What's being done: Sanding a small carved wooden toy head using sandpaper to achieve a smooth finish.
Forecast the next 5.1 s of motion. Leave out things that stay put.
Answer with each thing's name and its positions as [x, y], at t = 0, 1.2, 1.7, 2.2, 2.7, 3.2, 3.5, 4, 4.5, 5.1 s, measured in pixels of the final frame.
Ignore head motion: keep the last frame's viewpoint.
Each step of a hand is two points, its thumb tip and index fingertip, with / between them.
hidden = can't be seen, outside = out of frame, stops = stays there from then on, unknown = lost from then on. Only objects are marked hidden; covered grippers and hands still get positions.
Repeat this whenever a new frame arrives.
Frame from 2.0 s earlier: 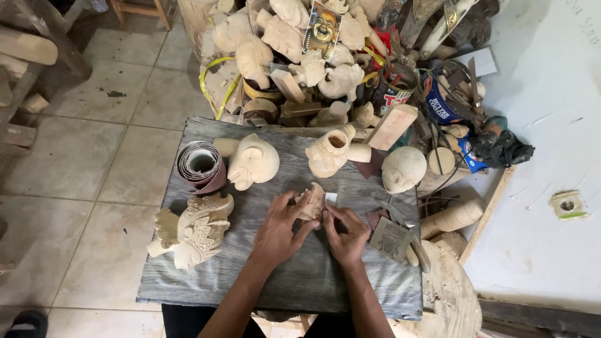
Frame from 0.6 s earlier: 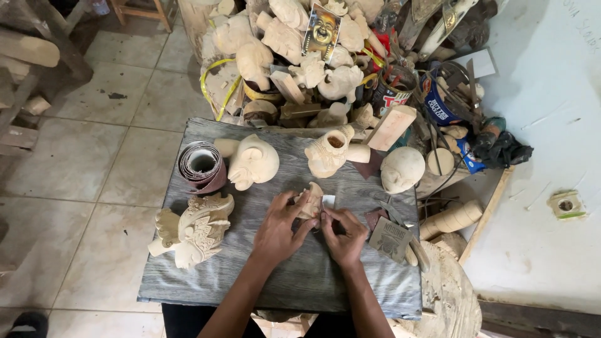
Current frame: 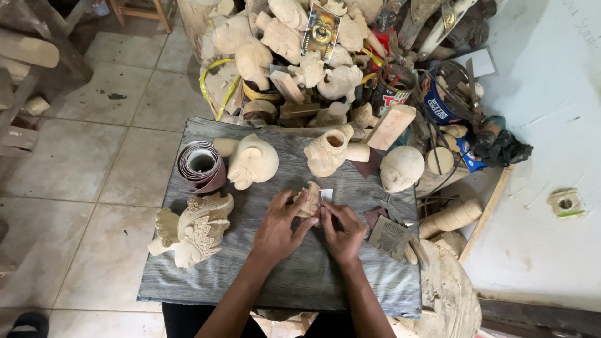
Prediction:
left hand: [314, 217]/[307, 191] [318, 229]/[304, 192] [317, 230]/[304, 190] [321, 229]/[312, 192] [317, 217]/[306, 191] [306, 208]/[300, 194] [308, 210]/[296, 191] [317, 230]/[306, 186] [311, 228]/[306, 187] [312, 225]/[305, 186]
right hand: [324, 207]/[323, 202] [333, 203]/[333, 199] [324, 208]/[325, 203] [325, 207]/[330, 196] [330, 208]/[333, 194] [330, 210]/[335, 202] [329, 210]/[334, 203] [332, 206]/[331, 200] [325, 209]/[326, 204] [325, 212]/[325, 208]

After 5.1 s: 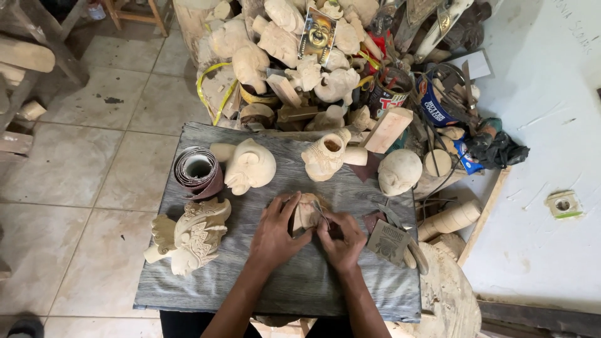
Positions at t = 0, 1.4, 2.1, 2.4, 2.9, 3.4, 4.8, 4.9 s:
small carved wooden piece: [307, 212] [303, 210] [304, 209] [304, 209] [303, 209] [319, 206] [350, 190] [340, 189]
folded piece of sandpaper: [319, 211] [319, 203] [318, 216] [319, 217] [319, 215] [338, 213] [358, 192] [351, 189]
left hand: [310, 230]/[302, 191] [309, 227]/[297, 189] [283, 204]/[265, 185] [279, 199]/[260, 178] [304, 223]/[288, 194] [322, 220]/[307, 190] [312, 215]/[302, 195] [303, 209]/[288, 188]
right hand: [321, 217]/[322, 213] [326, 211]/[326, 208] [327, 215]/[330, 215] [322, 219]/[327, 218] [323, 217]/[327, 216] [339, 207]/[343, 210] [363, 192]/[365, 195] [357, 188]/[360, 192]

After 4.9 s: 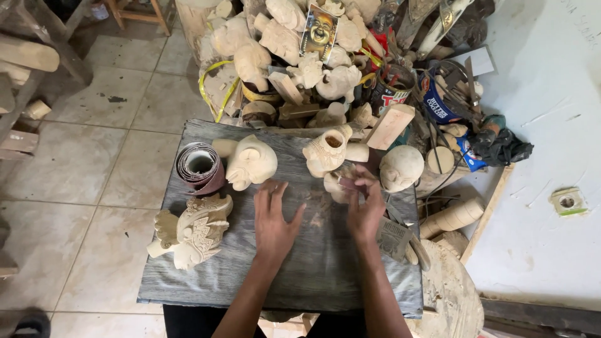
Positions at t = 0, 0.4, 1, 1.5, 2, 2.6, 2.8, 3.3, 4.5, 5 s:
folded piece of sandpaper: [349, 184] [352, 182] [294, 186] [292, 182] [297, 190] [312, 196] [320, 197] [307, 188] [308, 180] [307, 193]
round wooden puppet head with neck peg: [252, 162] [252, 162] [252, 161] [256, 163] [260, 162] [276, 183] [277, 186] [287, 196] [293, 201] [289, 207]
left hand: [303, 204]/[287, 183] [293, 198]/[276, 179] [275, 186]/[244, 161] [273, 187]/[244, 158] [273, 182]/[252, 156] [292, 198]/[257, 174] [292, 201]/[256, 177] [300, 212]/[271, 183] [314, 222]/[294, 182] [303, 222]/[290, 183]
right hand: [355, 183]/[359, 186] [356, 185]/[359, 183] [297, 193]/[304, 185] [301, 187]/[299, 180] [300, 195]/[304, 183] [317, 207]/[324, 200] [322, 207]/[332, 197] [311, 194]/[317, 192] [320, 196]/[313, 181] [320, 209]/[314, 194]

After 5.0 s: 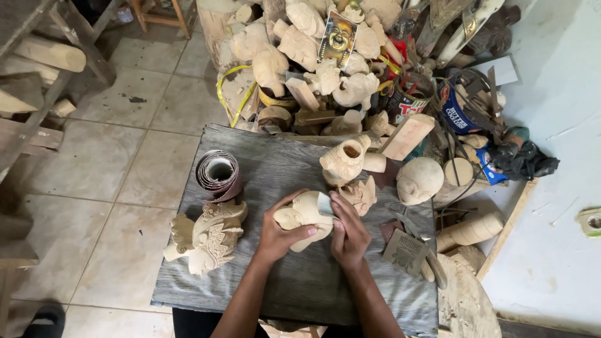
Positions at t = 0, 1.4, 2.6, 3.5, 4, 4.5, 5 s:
folded piece of sandpaper: [325, 204] [337, 198] [320, 212] [328, 202] [321, 211] [330, 198] [323, 212]
left hand: [319, 233]/[307, 192] [323, 230]/[308, 199] [313, 220]/[300, 191] [317, 221]/[302, 191] [318, 226]/[302, 194] stops
right hand: [337, 220]/[332, 204] [343, 218]/[340, 201] [324, 221]/[317, 213] [332, 217]/[328, 205] [327, 226]/[321, 214] [336, 216]/[330, 201] [327, 229]/[320, 217]

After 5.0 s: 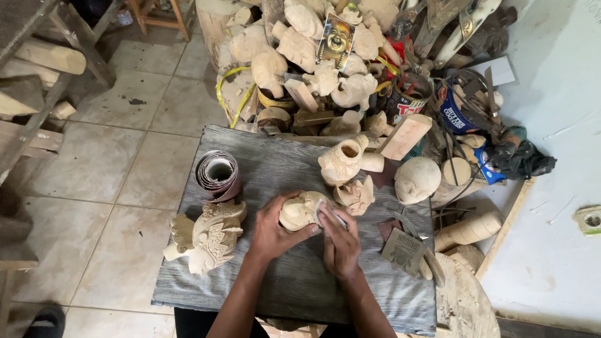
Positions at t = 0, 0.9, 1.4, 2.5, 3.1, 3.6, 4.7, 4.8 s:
folded piece of sandpaper: [321, 210] [324, 202] [328, 195] [329, 197] [323, 209] [324, 207] [325, 208] [329, 196]
right hand: [326, 227]/[319, 216] [328, 219]/[323, 206] [336, 213]/[329, 197] [337, 216]/[330, 200] [329, 229]/[322, 215] [331, 225]/[327, 211] [332, 224]/[326, 209] [336, 215]/[330, 199]

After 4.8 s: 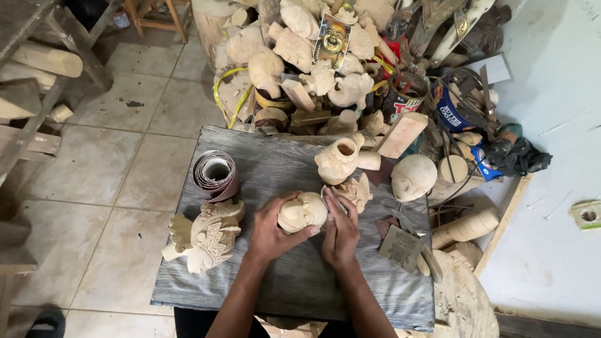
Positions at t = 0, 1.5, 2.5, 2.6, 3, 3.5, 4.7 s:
folded piece of sandpaper: [325, 194] [323, 208] [328, 200] [324, 209] [324, 206] [320, 210] [318, 215]
right hand: [332, 213]/[326, 197] [334, 224]/[322, 211] [325, 226]/[331, 210] [323, 227]/[328, 212] [326, 230]/[326, 208] [324, 231]/[322, 210] [308, 237]/[323, 215]

